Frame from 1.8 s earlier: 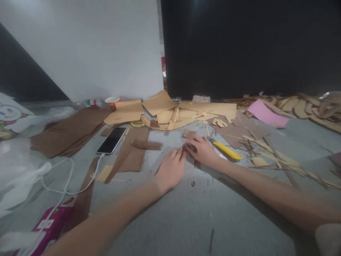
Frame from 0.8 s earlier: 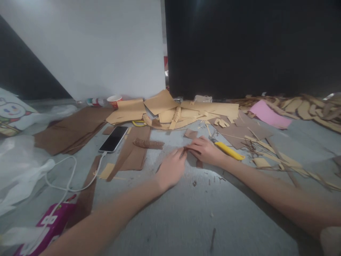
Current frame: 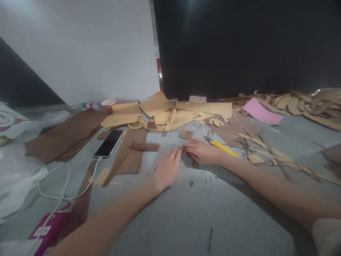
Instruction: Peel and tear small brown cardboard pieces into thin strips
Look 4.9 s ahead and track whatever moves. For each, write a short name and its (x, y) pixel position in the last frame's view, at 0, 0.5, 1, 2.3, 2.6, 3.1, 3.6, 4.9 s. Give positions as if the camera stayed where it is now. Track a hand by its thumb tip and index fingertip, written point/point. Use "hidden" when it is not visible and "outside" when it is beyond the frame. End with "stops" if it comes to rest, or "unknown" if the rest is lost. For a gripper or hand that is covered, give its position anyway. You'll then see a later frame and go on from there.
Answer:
right hand: (188, 153)/(186, 156) (186, 148)/(186, 150) (186, 148)/(187, 152) (189, 153)/(187, 157) (190, 153)/(185, 156) (194, 152)/(190, 156) (188, 160)/(187, 153) (188, 151)/(190, 154)

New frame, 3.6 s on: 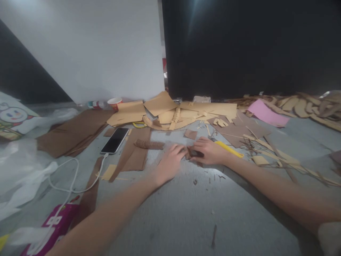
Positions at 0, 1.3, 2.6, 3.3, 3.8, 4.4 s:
left hand: (178, 157)/(189, 152) (178, 158)/(190, 154) (179, 156)/(188, 150) (183, 156)/(186, 152) (180, 152)/(182, 155) (180, 157)/(187, 155)
right hand: (191, 160)/(190, 153) (191, 151)/(193, 154) (189, 153)/(192, 153) (187, 152)/(191, 154) (189, 150)/(189, 153) (193, 151)/(188, 151)

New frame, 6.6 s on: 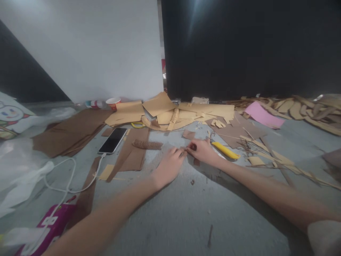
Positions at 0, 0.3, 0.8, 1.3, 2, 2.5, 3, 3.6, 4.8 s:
left hand: (178, 160)/(187, 154) (178, 160)/(186, 156) (179, 160)/(188, 153) (177, 160)/(185, 150) (182, 161)/(189, 157) (183, 162)/(190, 157) (184, 162)/(188, 160) (180, 160)/(187, 155) (185, 152)/(179, 160)
right hand: (186, 148)/(190, 151) (188, 148)/(191, 153) (190, 151)/(196, 157) (188, 158)/(197, 166) (188, 144)/(192, 150) (187, 151)/(191, 152) (191, 154)/(193, 158) (191, 155)/(195, 157) (184, 152)/(192, 161)

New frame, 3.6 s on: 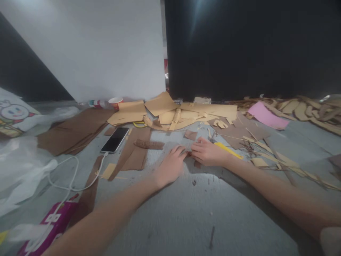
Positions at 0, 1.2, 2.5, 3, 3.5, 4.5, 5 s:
small brown cardboard piece: (189, 153) (185, 150) (182, 149) (183, 150) (186, 150) (186, 147) (186, 146)
ribbed brown corrugated cardboard strip: (149, 144) (149, 144) (149, 144) (149, 144) (149, 144) (161, 144) (165, 152)
left hand: (181, 160)/(189, 155) (186, 152)/(180, 159) (182, 147)/(182, 152) (182, 147)/(180, 154) (185, 151)/(184, 155) (167, 151)/(173, 138) (178, 152)/(181, 146)
right hand: (193, 155)/(196, 157) (186, 152)/(193, 161) (186, 151)/(184, 156) (186, 149)/(188, 153) (188, 149)/(190, 156) (187, 148)/(186, 149) (188, 145)/(188, 150)

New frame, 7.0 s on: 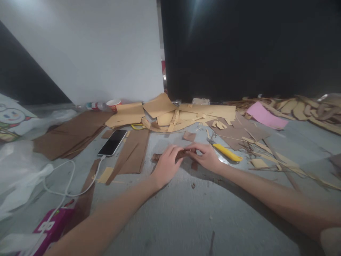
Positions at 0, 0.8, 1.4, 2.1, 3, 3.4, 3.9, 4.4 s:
left hand: (181, 157)/(184, 152) (181, 153)/(181, 146) (180, 155)/(183, 149) (180, 155)/(183, 149) (182, 157)/(185, 153) (183, 157)/(185, 153) (182, 158)/(185, 152) (181, 154)/(183, 147)
right hand: (187, 151)/(185, 151) (187, 151)/(186, 153) (188, 152)/(187, 154) (186, 153)/(185, 155) (186, 152)/(186, 155) (185, 153)/(184, 157) (183, 154)/(184, 159) (192, 147)/(190, 153)

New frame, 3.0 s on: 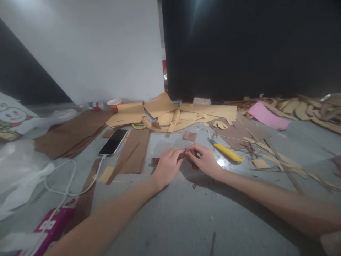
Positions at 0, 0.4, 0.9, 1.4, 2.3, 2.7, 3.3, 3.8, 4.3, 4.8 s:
left hand: (183, 157)/(186, 153) (183, 157)/(186, 153) (183, 158)/(186, 152) (182, 153)/(184, 147) (181, 153)/(183, 149) stops
right hand: (186, 152)/(187, 155) (186, 153)/(185, 157) (184, 154)/(185, 159) (193, 147)/(191, 153) (189, 151)/(186, 152) (189, 152)/(187, 155) (188, 155)/(184, 155) (187, 151)/(187, 154) (187, 153)/(187, 157) (188, 155)/(186, 156)

